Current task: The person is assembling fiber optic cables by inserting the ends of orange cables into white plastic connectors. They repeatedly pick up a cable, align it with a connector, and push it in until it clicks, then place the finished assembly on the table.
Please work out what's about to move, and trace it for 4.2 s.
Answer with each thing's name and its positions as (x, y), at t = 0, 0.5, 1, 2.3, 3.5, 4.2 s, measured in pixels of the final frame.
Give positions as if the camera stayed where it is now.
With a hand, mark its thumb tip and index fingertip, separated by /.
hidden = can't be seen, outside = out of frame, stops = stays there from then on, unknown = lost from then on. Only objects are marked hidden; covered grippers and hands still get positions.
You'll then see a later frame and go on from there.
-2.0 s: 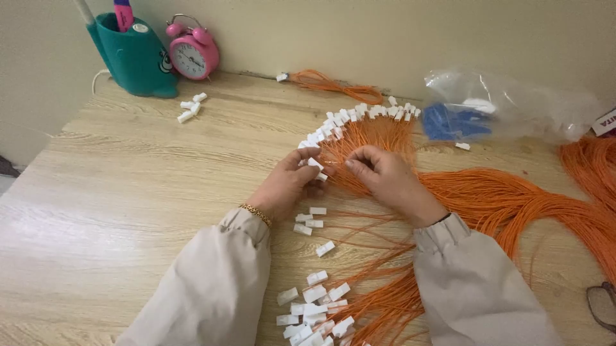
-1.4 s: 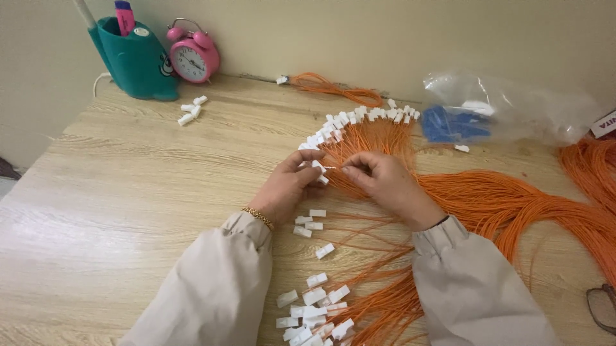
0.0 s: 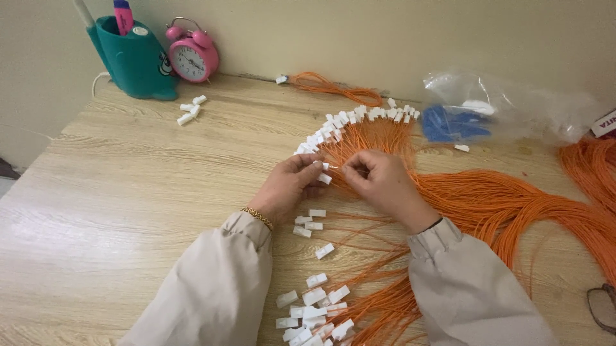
left hand: (320, 164)/(323, 160) (320, 165)/(323, 160) (320, 165)/(323, 159) (326, 164)/(328, 168) (323, 177)/(328, 168) (322, 175)/(327, 166)
right hand: (343, 170)/(345, 175) (340, 170)/(343, 174) (339, 171)/(340, 175) (378, 222)/(374, 220) outside outside

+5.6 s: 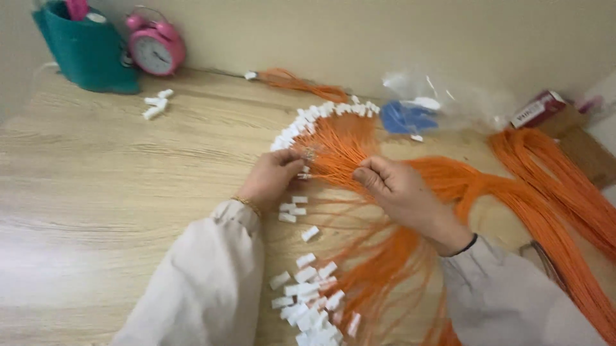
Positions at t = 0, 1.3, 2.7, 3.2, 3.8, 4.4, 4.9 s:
small bunch of orange cables with metal tips: (354, 169) (326, 148) (319, 158) (323, 150) (324, 152) (327, 149) (329, 144)
left hand: (302, 163)/(303, 158) (298, 159)/(295, 143) (308, 165)/(305, 128) (301, 156)/(295, 135) (303, 157)/(305, 157) stops
right hand: (360, 167)/(359, 182) (319, 159)/(334, 171) (322, 165)/(328, 175) (322, 155)/(323, 165) (323, 158)/(321, 164) (318, 157)/(316, 161) (320, 152)/(320, 150)

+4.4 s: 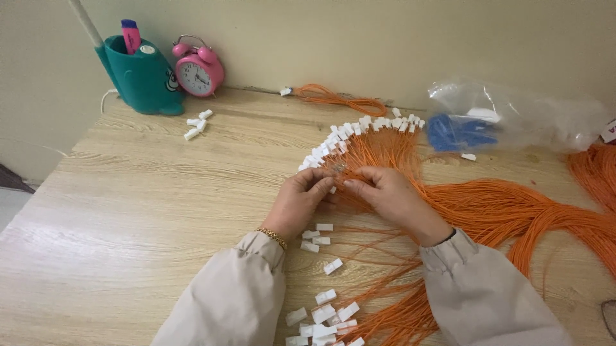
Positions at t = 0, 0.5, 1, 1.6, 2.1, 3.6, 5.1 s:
small bunch of orange cables with metal tips: (354, 177) (357, 171) (360, 173) (362, 170) (361, 171) (358, 172) (337, 209)
white plastic connector: (332, 189) (331, 188) (328, 185) (328, 185) (327, 184) (329, 183) (326, 177)
left hand: (333, 180)/(335, 179) (330, 182)/(333, 180) (323, 184)/(330, 175) (322, 183)/(328, 171) (323, 183)/(328, 171) (324, 181)/(327, 171) (320, 178)/(322, 164)
right hand: (345, 184)/(343, 187) (348, 179)/(349, 175) (358, 184)/(358, 186) (355, 182)/(356, 182) (351, 184)/(355, 187) (344, 183)/(351, 186) (329, 235)/(347, 229)

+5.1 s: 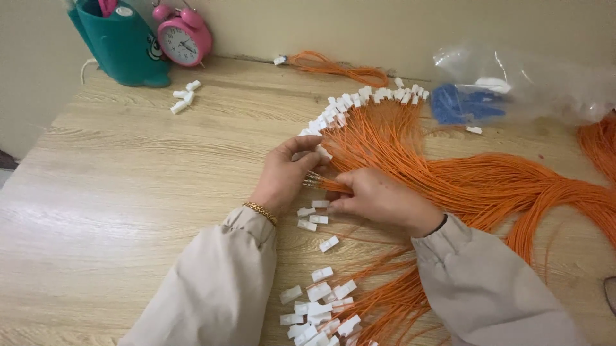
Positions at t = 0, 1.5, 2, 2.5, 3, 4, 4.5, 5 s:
small bunch of orange cables with metal tips: (335, 185) (352, 148) (351, 155) (354, 148) (359, 147) stops
white plastic connector: (321, 204) (324, 159) (329, 165) (327, 164) (326, 158) stops
left hand: (316, 153)/(319, 139) (326, 154)/(325, 142) (330, 152)/(329, 154) (327, 151)/(327, 156) (322, 147)/(324, 151) stops
right hand: (326, 213)/(345, 207) (352, 147)/(355, 166) (347, 163)/(348, 171) (351, 157)/(355, 167) (350, 162)/(357, 165) (353, 166)/(356, 167) (349, 163)/(359, 165) (347, 163)/(362, 169)

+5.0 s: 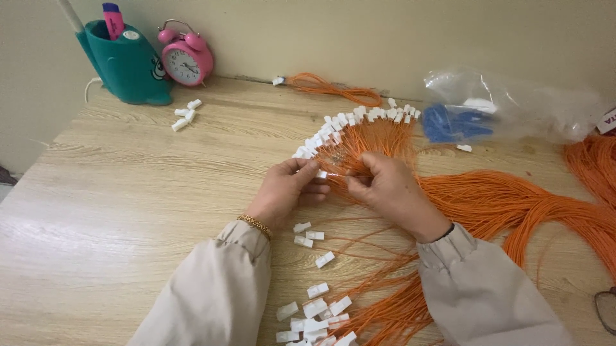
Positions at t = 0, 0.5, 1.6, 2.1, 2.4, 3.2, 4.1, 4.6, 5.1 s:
small bunch of orange cables with metal tips: (354, 166) (353, 167) (342, 171) (344, 168) (323, 206) (352, 169) (345, 168) (348, 164) (355, 163)
white plastic connector: (302, 227) (302, 227) (302, 227) (302, 227) (302, 227) (327, 168) (324, 169) (322, 170) (319, 170)
left hand: (316, 162)/(317, 170) (317, 163)/(317, 170) (319, 166)/(320, 171) (319, 163)/(319, 168) (318, 167)/(320, 162) (322, 164)/(321, 156) (322, 165)/(323, 168) (320, 167)/(325, 164) (314, 166)/(324, 159)
right hand: (342, 179)/(357, 185) (341, 183)/(352, 183) (331, 184)/(337, 176) (338, 173)/(339, 172) (320, 215)/(328, 218) (337, 178)/(347, 188) (340, 176)/(342, 181) (345, 175)/(346, 177) (347, 179)/(351, 178)

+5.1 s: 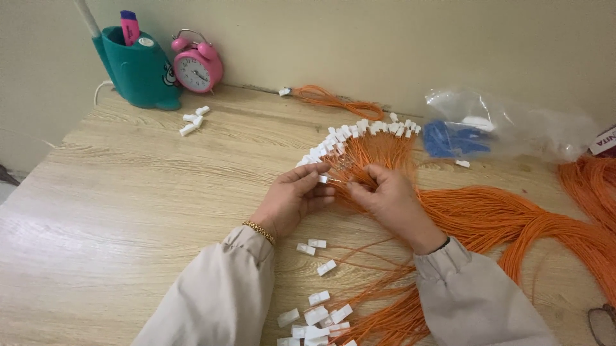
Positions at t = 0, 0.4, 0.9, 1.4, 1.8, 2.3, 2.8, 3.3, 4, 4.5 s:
small bunch of orange cables with metal tips: (358, 173) (357, 175) (356, 177) (349, 180) (349, 179) (345, 231) (334, 239) (352, 183) (350, 182) (353, 178)
white plastic connector: (326, 267) (326, 267) (326, 267) (326, 267) (326, 267) (326, 267) (325, 256) (332, 189) hidden hidden
left hand: (317, 175)/(328, 168) (321, 175)/(330, 166) (323, 177)/(329, 169) (325, 178)/(327, 175) (326, 179)/(328, 175) (321, 179)/(323, 170) (326, 177)/(329, 164) (336, 189)/(337, 180) (328, 178)/(329, 179) (325, 179)/(329, 178)
right hand: (350, 188)/(354, 187) (350, 188)/(352, 187) (343, 189)/(349, 191) (336, 192)/(344, 193) (336, 190)/(341, 189) (336, 244)/(334, 246) (337, 260)/(336, 253) (338, 201)/(340, 199) (343, 188)/(347, 204) (349, 187)/(350, 193)

